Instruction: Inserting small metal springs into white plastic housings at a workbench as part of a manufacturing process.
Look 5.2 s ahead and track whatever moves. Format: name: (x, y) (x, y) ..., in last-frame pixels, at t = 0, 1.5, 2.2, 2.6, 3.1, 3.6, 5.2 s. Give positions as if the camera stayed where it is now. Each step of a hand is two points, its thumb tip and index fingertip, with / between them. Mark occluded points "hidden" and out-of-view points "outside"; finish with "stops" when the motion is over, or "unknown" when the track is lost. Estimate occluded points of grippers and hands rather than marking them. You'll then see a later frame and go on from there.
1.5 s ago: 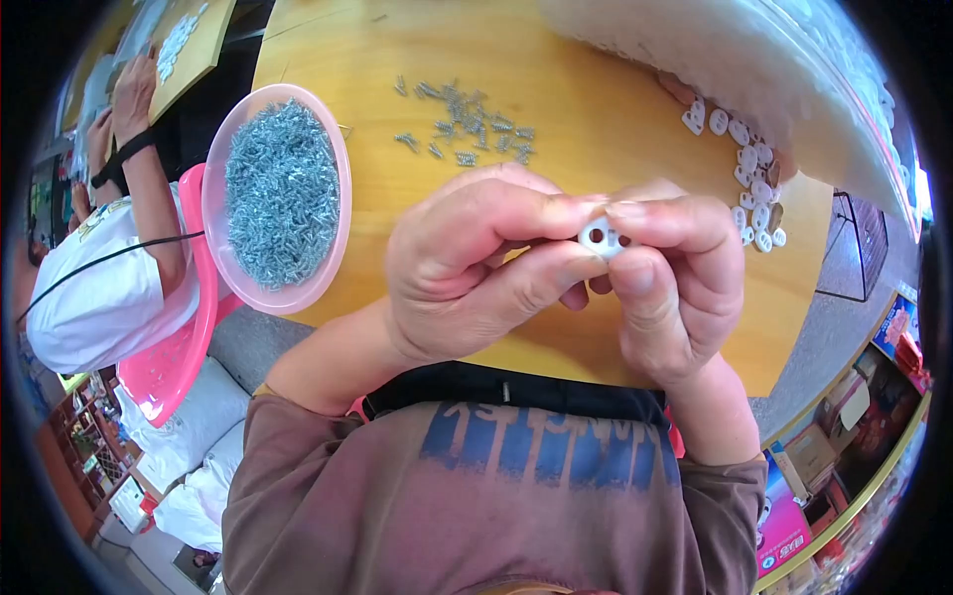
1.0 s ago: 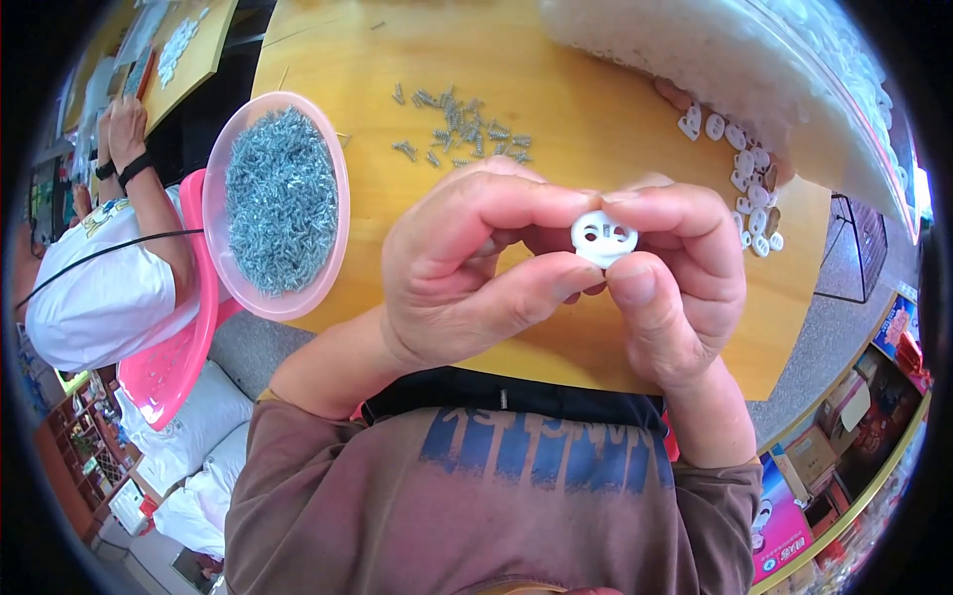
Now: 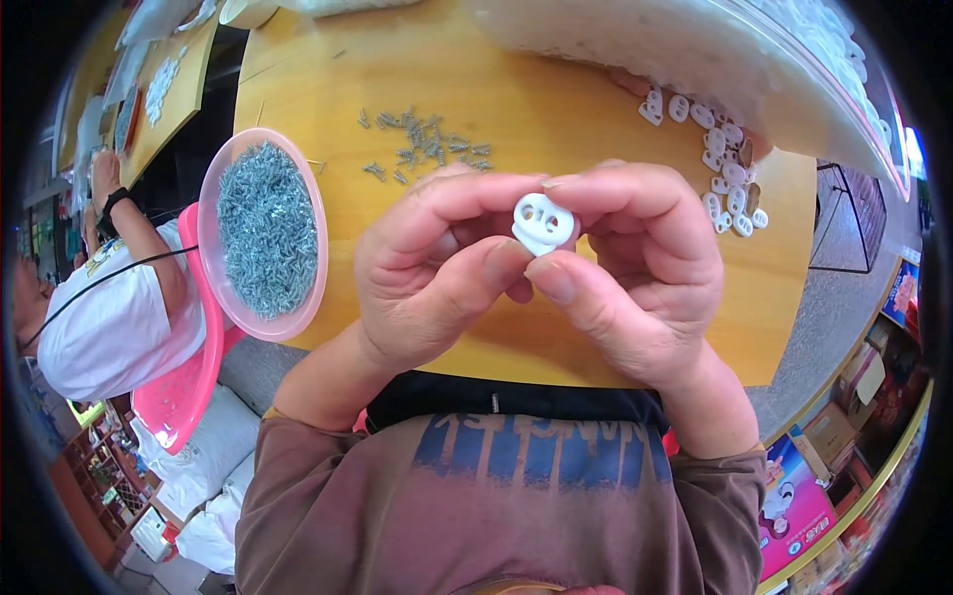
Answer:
white plastic cord-lock housing: (542, 223) (521, 212) (517, 210) (527, 205) (519, 209) (524, 209) (514, 218)
left hand: (512, 252)/(532, 185) (513, 256)/(494, 183) (507, 251)/(494, 187) (511, 244)/(499, 183) (498, 244)/(506, 181) (503, 241)/(507, 185) (501, 263)/(505, 198)
right hand: (547, 273)/(565, 183) (561, 244)/(532, 170) (556, 245)/(527, 171) (559, 244)/(544, 168) (542, 256)/(539, 185) (548, 241)/(539, 186) (567, 232)/(533, 178)

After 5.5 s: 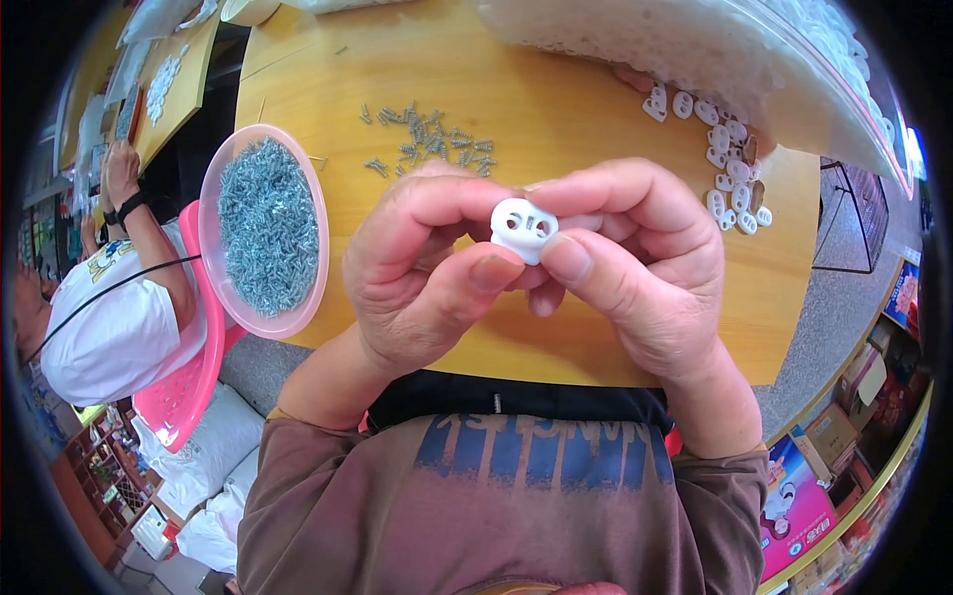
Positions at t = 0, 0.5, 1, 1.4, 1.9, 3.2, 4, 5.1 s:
white plastic cord-lock housing: (523, 229) (522, 229) (537, 230) (530, 221) (523, 211) (539, 219) (515, 193) (500, 111)
left hand: (502, 267)/(513, 203) (502, 269)/(521, 203) (510, 266)/(525, 208) (518, 272)/(526, 206) (520, 259)/(507, 159) (539, 272)/(534, 171) (510, 232)/(500, 156) (484, 143)/(492, 26)
right hand: (566, 249)/(545, 197) (566, 244)/(547, 199) (583, 219)/(551, 192) (578, 226)/(555, 190) (560, 244)/(558, 194) (585, 245)/(568, 187) (582, 220)/(559, 154) (604, 189)/(552, 171)

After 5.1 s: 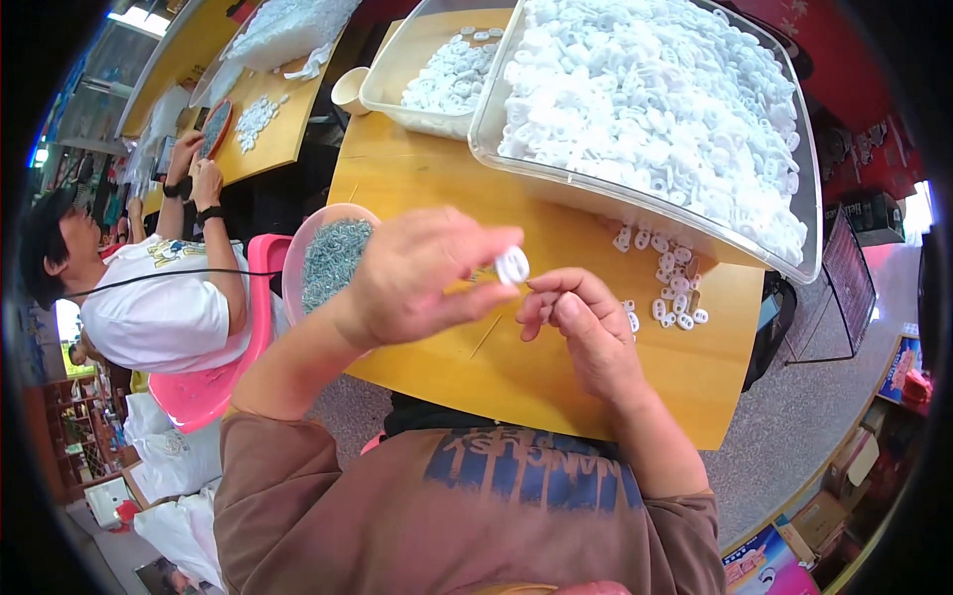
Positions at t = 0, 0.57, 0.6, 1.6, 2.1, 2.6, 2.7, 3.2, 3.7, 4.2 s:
white plastic cord-lock housing: hidden (534, 304) (533, 304) (570, 325) (578, 301) (590, 305) (589, 307) (590, 323) (582, 325) (560, 314)
white plastic cord-lock housing: hidden hidden hidden hidden (531, 286) (550, 294) (552, 301) (556, 320) (555, 331) (501, 282)
left hand: (504, 277)/(514, 232) (460, 136)/(458, 114) (447, 99)/(444, 87) (432, 40)/(431, 44) (523, 299)/(529, 279) (545, 313)/(547, 285) (546, 316)/(549, 296) (537, 332)/(544, 343) (542, 350)/(547, 353) (486, 285)/(492, 303)
right hand: (561, 301)/(538, 288) (546, 306)/(539, 301) (543, 308)/(536, 303) (588, 340)/(559, 287) (588, 315)/(576, 277) (578, 326)/(579, 287) (577, 327)/(582, 287) (570, 341)/(570, 297) (575, 346)/(558, 310) (558, 329)/(550, 296)

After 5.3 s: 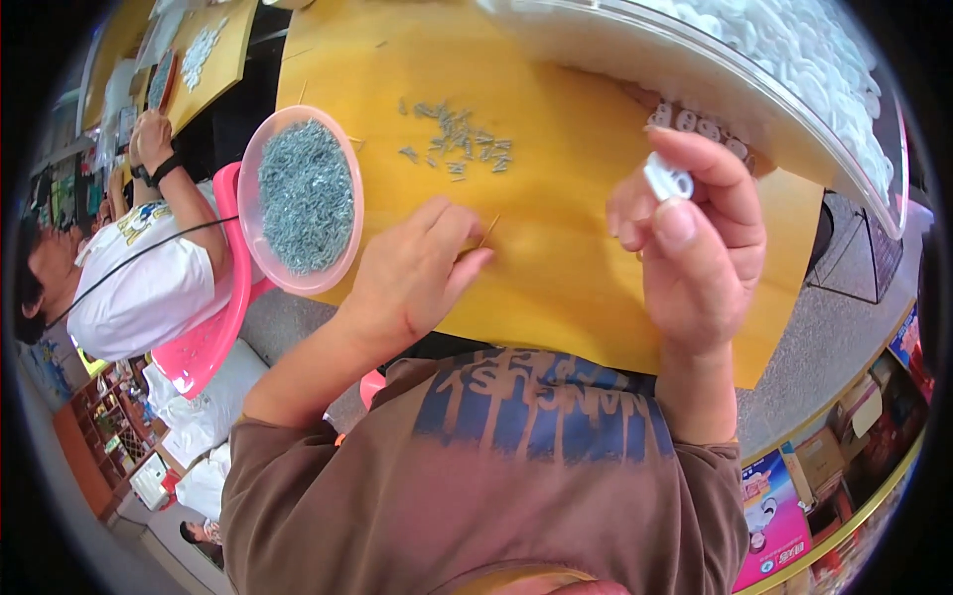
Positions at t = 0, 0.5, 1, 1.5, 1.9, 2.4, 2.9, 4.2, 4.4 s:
white plastic cord-lock housing: (667, 180) (680, 213) (685, 224) (675, 210) (654, 206) (752, 199) hidden hidden (815, 13)
wooden toothpick: (487, 234) (495, 223) (502, 229) (511, 213) (522, 192) (776, 217) hidden hidden hidden
left hand: (482, 255)/(472, 241) (475, 235)/(465, 232) (470, 246)/(466, 240) (481, 240)/(479, 228) (489, 209)/(507, 183) (672, 173)/(682, 168) unknown
right hand: (674, 208)/(652, 126) (693, 250)/(669, 138) (703, 244)/(655, 147) (693, 229)/(640, 137) (674, 222)/(628, 141) (761, 229)/(754, 151) unknown

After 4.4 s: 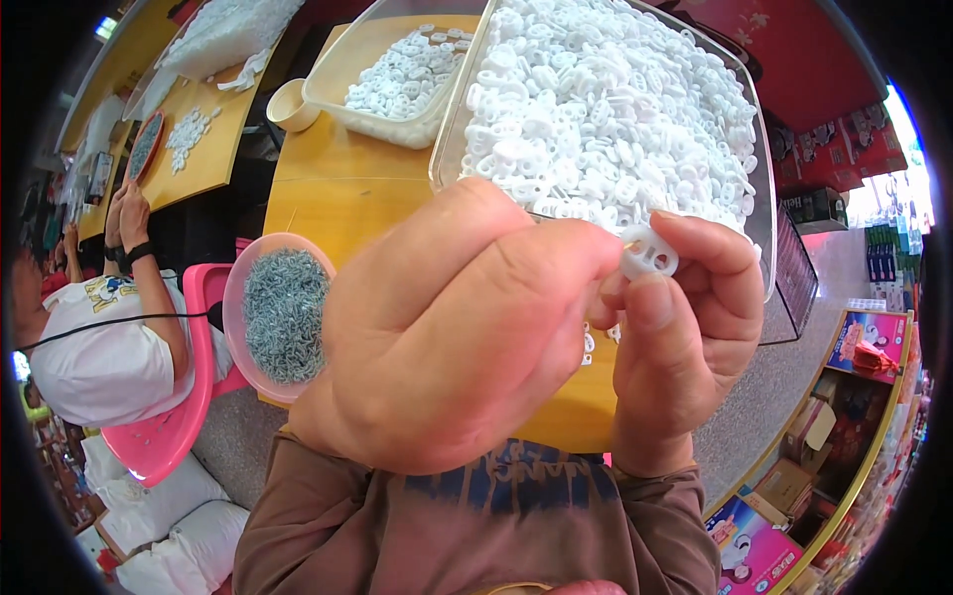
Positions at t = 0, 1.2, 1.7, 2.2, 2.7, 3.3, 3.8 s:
wooden toothpick: (628, 245) (632, 269) hidden hidden hidden hidden hidden
left hand: (558, 258)/(601, 243) (584, 281)/(602, 275) (569, 266)/(606, 251) (541, 232)/(566, 212) (524, 234)/(539, 215) (595, 256)/(607, 248) (578, 259)/(603, 249)
right hand: (661, 270)/(663, 203) (674, 264)/(631, 216) (678, 264)/(637, 213) (675, 250)/(624, 203) (661, 240)/(626, 207) (679, 275)/(648, 218) (672, 262)/(649, 216)

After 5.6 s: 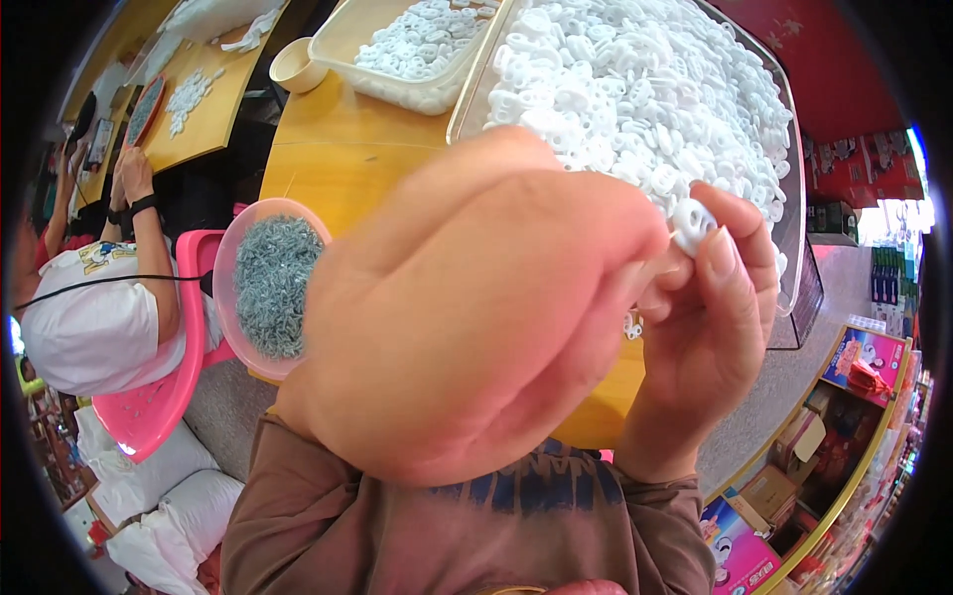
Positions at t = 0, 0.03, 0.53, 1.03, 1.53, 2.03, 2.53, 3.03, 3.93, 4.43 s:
white plastic cord-lock housing: (692, 225) (696, 226) (690, 253) (706, 256) (667, 287) (641, 323) (593, 350) (580, 357) (561, 358) (555, 338)
wooden toothpick: (674, 235) (674, 235) (678, 225) (625, 225) (518, 330) (510, 352) hidden hidden hidden hidden
left hand: (619, 260)/(640, 242) (613, 257)/(635, 238) (614, 248)/(642, 222) (578, 242)/(593, 224) (506, 341)/(505, 337) (478, 352)/(486, 330) (529, 439)/(564, 339) (537, 377)/(546, 315) (522, 378)/(526, 332) (516, 362)/(517, 301)
right hand: (721, 236)/(687, 176) (724, 234)/(687, 174) (729, 262)/(690, 206) (709, 297)/(712, 200) (659, 337)/(681, 239) (635, 372)/(656, 274) (579, 398)/(613, 317) (587, 398)/(597, 312) (575, 399)/(580, 332) (559, 382)/(570, 300)

